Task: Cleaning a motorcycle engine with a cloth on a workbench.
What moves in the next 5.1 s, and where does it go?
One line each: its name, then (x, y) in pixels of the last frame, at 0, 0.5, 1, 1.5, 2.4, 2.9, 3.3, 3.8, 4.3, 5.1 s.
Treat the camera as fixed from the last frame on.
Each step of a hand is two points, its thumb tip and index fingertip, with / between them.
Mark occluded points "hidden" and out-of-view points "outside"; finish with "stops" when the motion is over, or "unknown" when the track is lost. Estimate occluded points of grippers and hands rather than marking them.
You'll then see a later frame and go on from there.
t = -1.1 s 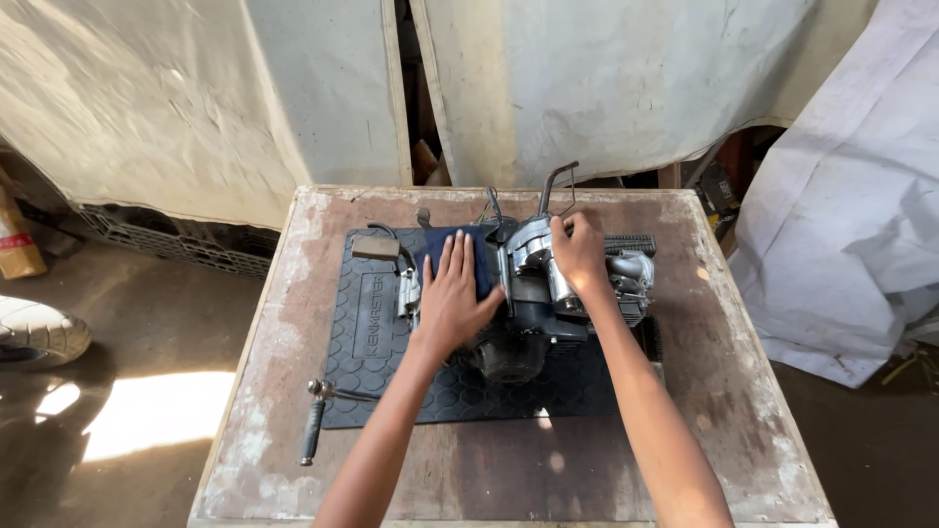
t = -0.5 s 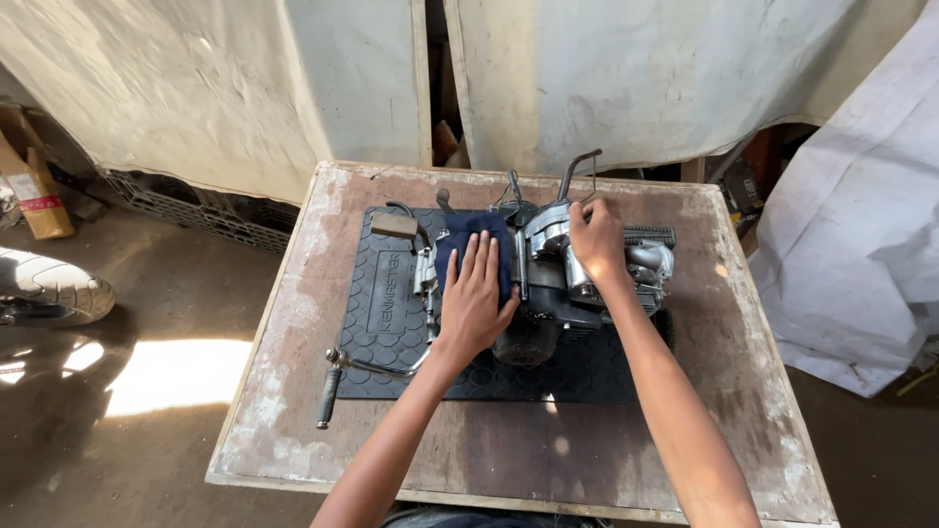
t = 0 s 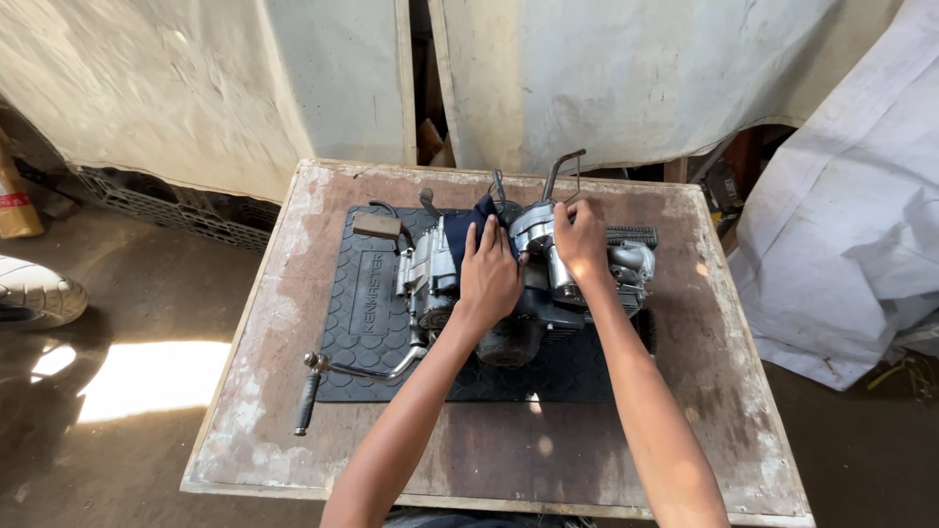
dark blue cloth: (472, 235) (483, 237) (488, 272) (435, 190) (426, 260) (438, 240) (438, 231) (431, 246) (439, 235) (441, 235)
left hand: (530, 256)/(501, 229) (537, 270)/(505, 222) (513, 303)/(510, 272) (439, 199)/(430, 174) (453, 266)/(436, 235) (454, 224)/(455, 199) (458, 228)/(457, 203) (449, 237)/(437, 214) (451, 212)/(449, 194) (453, 212)/(447, 201)

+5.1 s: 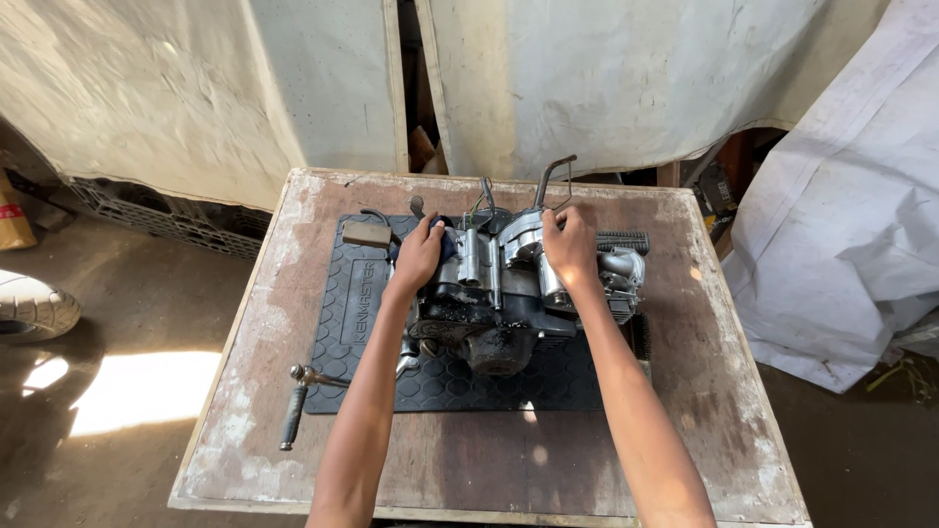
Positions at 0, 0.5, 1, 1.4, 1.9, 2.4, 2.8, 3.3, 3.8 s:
dark blue cloth: (430, 245) (429, 242) (428, 247) (432, 222) (428, 235) (431, 238) (425, 241) (435, 235) (426, 241)
left hand: (441, 222)/(436, 211) (451, 230)/(438, 209) (452, 255)/(443, 224) (446, 215)/(441, 200) (447, 221)/(442, 209) (443, 212)/(442, 204) (445, 238)/(445, 218) (449, 213)/(449, 206) (448, 240)/(446, 217)

